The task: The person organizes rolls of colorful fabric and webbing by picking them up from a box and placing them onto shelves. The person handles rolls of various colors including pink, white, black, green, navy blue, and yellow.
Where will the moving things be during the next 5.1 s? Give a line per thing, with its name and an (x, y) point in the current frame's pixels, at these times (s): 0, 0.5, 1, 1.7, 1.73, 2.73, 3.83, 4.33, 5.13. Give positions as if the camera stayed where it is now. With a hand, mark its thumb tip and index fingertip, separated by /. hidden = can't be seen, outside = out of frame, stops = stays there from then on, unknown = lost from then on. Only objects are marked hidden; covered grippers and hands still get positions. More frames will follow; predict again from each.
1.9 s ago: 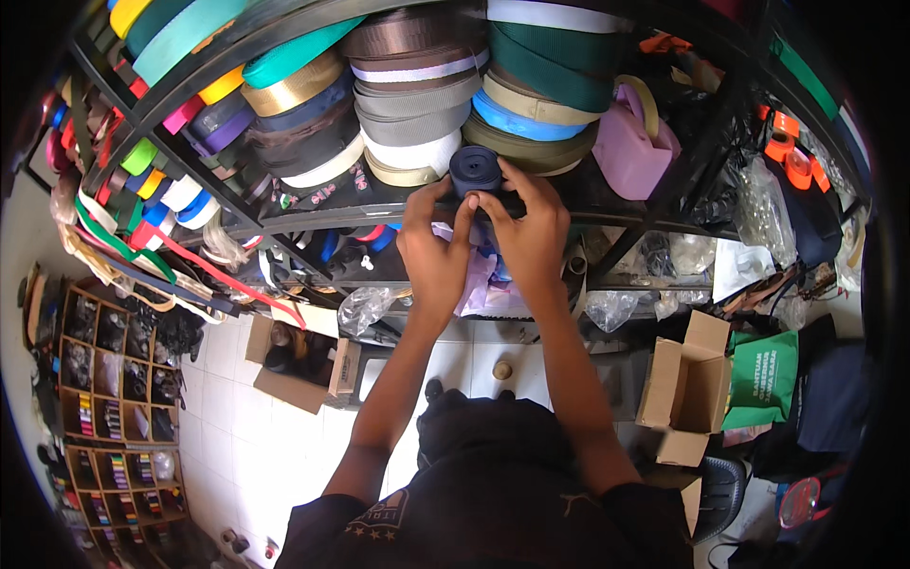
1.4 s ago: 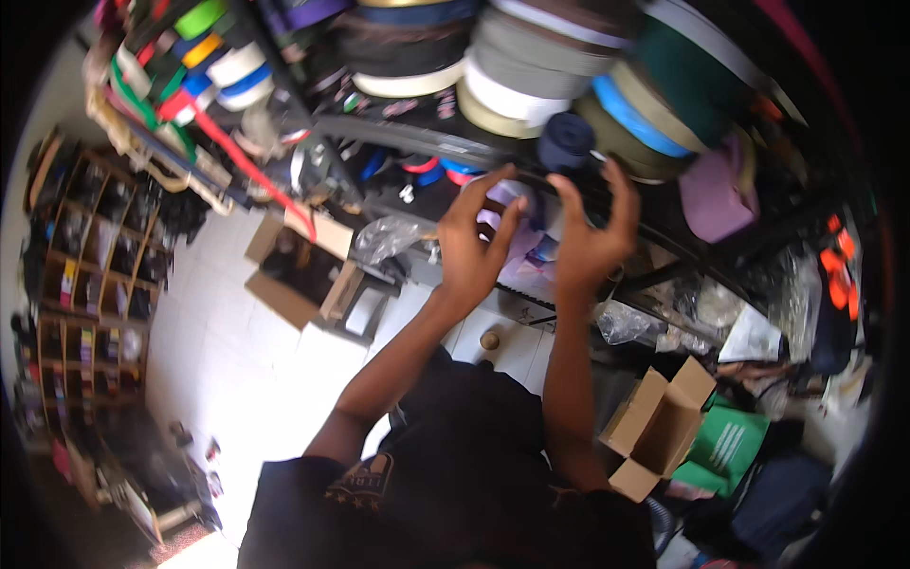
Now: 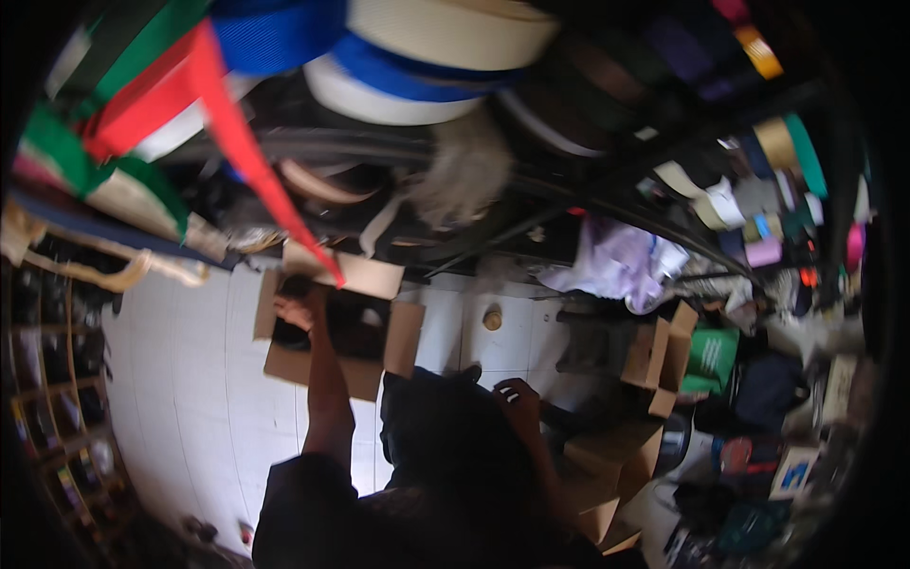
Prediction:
dark brown webbing roll: (296, 296) (382, 350) (456, 365) (587, 381) (589, 380) (641, 360) (656, 331) (660, 329) (719, 306)
left hand: (310, 287)/(278, 291) (398, 361)/(365, 341) (439, 370)/(430, 347) (573, 353)/(571, 325) (581, 363)/(579, 339) (641, 358)/(629, 342) (652, 332)/(642, 319) (660, 327)/(648, 318) (714, 309)/(700, 286)
right hand: (499, 391)/(503, 386) (391, 367)/(398, 333) (448, 373)/(452, 348) (582, 384)/(584, 360) (586, 386)/(588, 361) (657, 360)/(653, 347) (670, 331)/(668, 318) (672, 325)/(668, 313) (717, 327)/(731, 305)

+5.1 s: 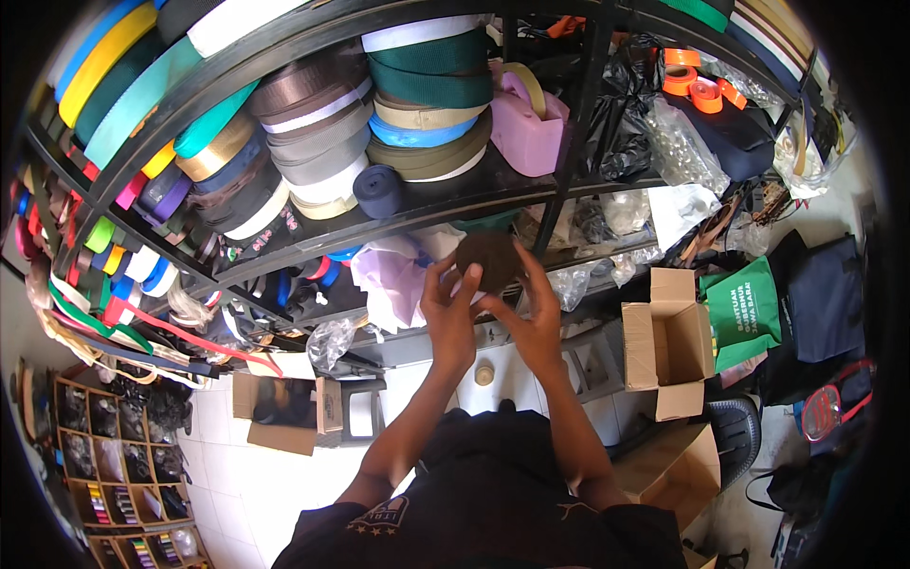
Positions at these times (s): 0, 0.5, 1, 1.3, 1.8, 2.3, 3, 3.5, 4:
dark brown webbing roll: (488, 260) (490, 171) stops
black webbing roll: (265, 411) (265, 411) (265, 411) (265, 411) (265, 411) (265, 411) (271, 396) (252, 397) (285, 389)
left hand: (476, 269)/(460, 253) (485, 199)/(458, 180) (480, 193)/(457, 179) (477, 224)/(454, 202) (354, 404)/(359, 405) (289, 408)/(283, 405) (283, 406)/(271, 406) (269, 402)/(269, 380) (294, 380)/(305, 363)
right hand: (493, 289)/(515, 244) (492, 199)/(521, 162) (494, 197)/(528, 167) (494, 205)/(537, 173) (459, 345)/(461, 338) (411, 431)/(414, 420) (387, 455)/(394, 448) (261, 403)/(268, 372) (311, 382)/(328, 353)

